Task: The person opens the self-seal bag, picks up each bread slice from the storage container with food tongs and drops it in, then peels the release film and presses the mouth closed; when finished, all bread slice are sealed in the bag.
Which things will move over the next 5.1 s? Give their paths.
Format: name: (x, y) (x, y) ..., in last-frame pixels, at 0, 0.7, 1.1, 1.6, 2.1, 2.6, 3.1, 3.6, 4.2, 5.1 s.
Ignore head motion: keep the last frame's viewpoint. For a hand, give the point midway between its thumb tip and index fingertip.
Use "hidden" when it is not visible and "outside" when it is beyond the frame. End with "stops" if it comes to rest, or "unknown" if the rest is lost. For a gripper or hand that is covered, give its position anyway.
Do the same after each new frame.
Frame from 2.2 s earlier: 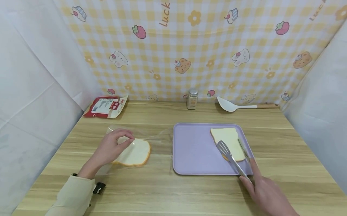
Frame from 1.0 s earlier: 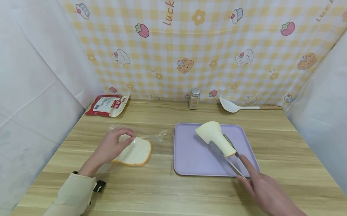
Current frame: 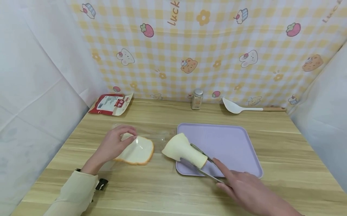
metal food tongs: (208, 167) (205, 166) (201, 164) (195, 159) (186, 157) (178, 154) (173, 153) (170, 153) (166, 151) (158, 151)
white bread slice: (183, 151) (176, 153) (171, 153) (166, 152) (157, 151) (149, 149) (144, 147) (142, 148) (141, 146) (137, 146)
right hand: (214, 174) (208, 170) (204, 166) (197, 161) (187, 159) (180, 157) (174, 154) (170, 154) (166, 154) (159, 154)

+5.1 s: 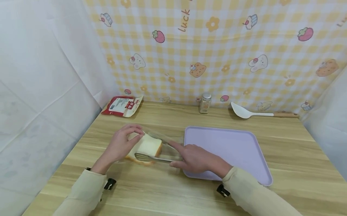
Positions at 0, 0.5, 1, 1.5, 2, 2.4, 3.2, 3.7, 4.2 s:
metal food tongs: (165, 152) (163, 151) (161, 151) (163, 152) (176, 153) (188, 154) (215, 151) (268, 149) (295, 164)
left hand: (140, 137) (142, 136) (142, 136) (143, 136) (141, 136) (142, 135) (140, 133) (145, 137) (157, 128)
right hand: (166, 154) (163, 152) (162, 151) (166, 152) (176, 154) (190, 156) (215, 151) (269, 150) (298, 166)

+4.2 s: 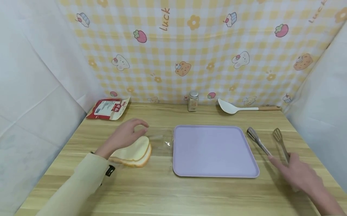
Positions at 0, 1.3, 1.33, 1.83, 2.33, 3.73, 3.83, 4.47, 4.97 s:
metal food tongs: (278, 155) (277, 162) stops
white bread slice: (133, 149) (133, 149) (133, 149) (137, 146) (131, 140) (125, 134) (125, 135) (117, 136) (117, 133)
white bread slice: (138, 162) (138, 162) (138, 162) (143, 156) (140, 148) (134, 118) (133, 118) (126, 118) (124, 116)
clear self-seal plastic bag: (143, 149) (147, 145) (147, 145) (147, 141) (144, 131) (139, 123) stops
left hand: (144, 129) (163, 132) (163, 132) (156, 123) (145, 108) (105, 100) stops
right hand: (281, 157) (279, 164) (280, 164) (285, 150) (191, 155) (160, 107) (160, 107) stops

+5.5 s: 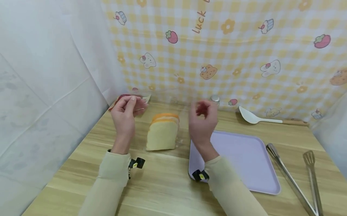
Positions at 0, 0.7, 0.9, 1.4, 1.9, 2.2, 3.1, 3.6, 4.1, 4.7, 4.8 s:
white bread slice: (162, 136) (161, 139) (161, 140) (163, 141) (163, 141) (163, 141) (163, 141) (163, 142) (163, 142) (154, 140) (154, 140)
white bread slice: (166, 118) (151, 128) (151, 129) (152, 132) (152, 131) (151, 131) (151, 129) (150, 130) (151, 129) (158, 121) (158, 121)
clear self-seal plastic bag: (163, 124) (160, 131) (160, 131) (160, 132) (160, 133) (160, 132) (160, 132) (159, 133) (159, 132) (152, 127) (152, 127)
left hand: (135, 96) (140, 97) (142, 99) (143, 101) (144, 102) (145, 101) (148, 103) (147, 104) (146, 104) (133, 98) (132, 97)

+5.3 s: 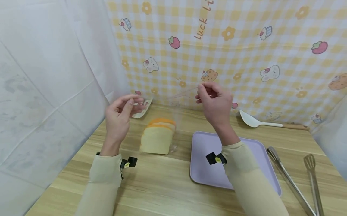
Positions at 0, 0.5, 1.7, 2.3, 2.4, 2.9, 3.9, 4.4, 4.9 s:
thin clear release film strip: (183, 92) (208, 95) (244, 105) (286, 131) (298, 141) (315, 186) hidden hidden hidden
right hand: (197, 86) (229, 85) (269, 92) (298, 114) (309, 127) (314, 157) (273, 156) (199, 119) (177, 109)

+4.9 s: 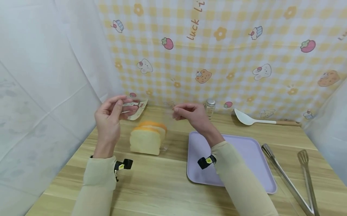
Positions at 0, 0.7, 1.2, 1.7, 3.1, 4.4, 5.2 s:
white bread slice: (145, 142) (154, 140) (155, 140) (156, 140) (158, 140) (157, 144) (159, 144)
white bread slice: (153, 126) (160, 124) (160, 124) (161, 124) (169, 127) (167, 129) (164, 127)
clear self-seal plastic bag: (147, 130) (155, 129) (156, 129) (157, 130) (159, 131) stops
left hand: (122, 98) (126, 100) (127, 104) (127, 104) (132, 104) (133, 105) (131, 109)
right hand: (172, 110) (178, 107) (179, 107) (182, 106) (181, 108) (184, 114) (185, 105)

